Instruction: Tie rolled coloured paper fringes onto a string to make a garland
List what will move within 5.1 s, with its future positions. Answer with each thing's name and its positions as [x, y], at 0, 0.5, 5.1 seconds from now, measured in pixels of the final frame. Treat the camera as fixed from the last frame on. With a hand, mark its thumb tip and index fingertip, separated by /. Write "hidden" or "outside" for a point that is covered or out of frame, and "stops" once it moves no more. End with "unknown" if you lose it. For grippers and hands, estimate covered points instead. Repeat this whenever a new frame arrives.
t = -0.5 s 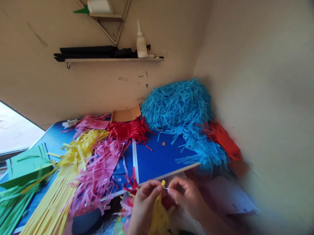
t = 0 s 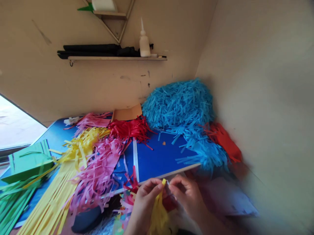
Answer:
white string with coloured tassels: [168, 185] [166, 191] hidden
right hand: [170, 186]/[171, 191] [168, 194]/[170, 197] unknown

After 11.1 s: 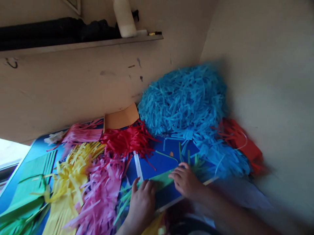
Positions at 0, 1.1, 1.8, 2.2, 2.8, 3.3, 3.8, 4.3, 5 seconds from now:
green paper fringe tassel: [162, 180] [161, 177] [160, 175] [159, 175] [160, 173] stops
left hand: [151, 193]/[158, 188] [150, 179]/[149, 186] [154, 183]/[157, 182] [148, 183]/[153, 183] [147, 179]/[149, 183] [145, 182]/[156, 179] [153, 177]/[155, 178] [150, 177]/[152, 179] [153, 178]/[161, 173]
right hand: [175, 181]/[168, 180] [169, 169]/[174, 172] [165, 172]/[167, 175] [165, 173]/[166, 175] [170, 165]/[172, 167] [165, 171]/[167, 173] [163, 170]/[165, 170] stops

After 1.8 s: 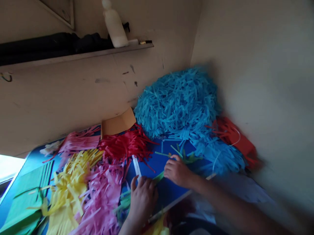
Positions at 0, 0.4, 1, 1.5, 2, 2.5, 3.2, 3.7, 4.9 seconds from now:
green paper fringe tassel: [159, 177] [158, 177] [160, 175] [158, 177] [158, 175] [159, 174] [158, 174] [156, 172] [153, 197]
left hand: [154, 186]/[157, 184] [149, 186]/[153, 186] [148, 182]/[149, 186] [145, 185]/[156, 181] [153, 179]/[155, 180] [150, 180]/[153, 181] [153, 180]/[161, 175] [152, 174]/[156, 177] [142, 183]/[145, 184]
right hand: [164, 174]/[167, 176] [165, 175]/[166, 177] [169, 167]/[172, 168] [165, 173]/[166, 175] [163, 171]/[165, 172] [163, 170]/[165, 171] [164, 171]/[164, 170] [158, 175]/[161, 174] [162, 148]/[159, 151]

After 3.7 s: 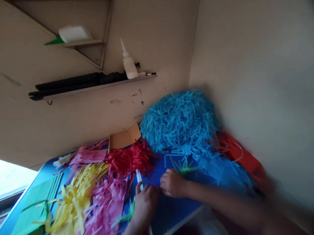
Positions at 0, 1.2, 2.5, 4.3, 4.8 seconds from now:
green paper fringe tassel: [159, 188] [156, 213] [163, 223] hidden hidden
left hand: [156, 190]/[160, 194] [146, 197]/[149, 199] [166, 196]/[162, 197] unknown
right hand: [162, 192]/[165, 191] [165, 162]/[163, 166] [166, 192]/[166, 192] [237, 139]/[239, 141] [239, 140]/[240, 141]

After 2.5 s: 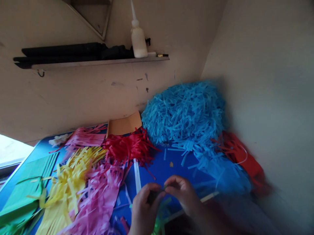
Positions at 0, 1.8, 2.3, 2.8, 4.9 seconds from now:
green paper fringe tassel: [159, 217] hidden hidden [168, 206] outside
white string with coloured tassels: hidden [218, 169] [217, 170] [197, 156] outside
right hand: [165, 187]/[164, 185] [242, 141]/[244, 143] [244, 143]/[245, 144] [201, 160]/[199, 166] unknown

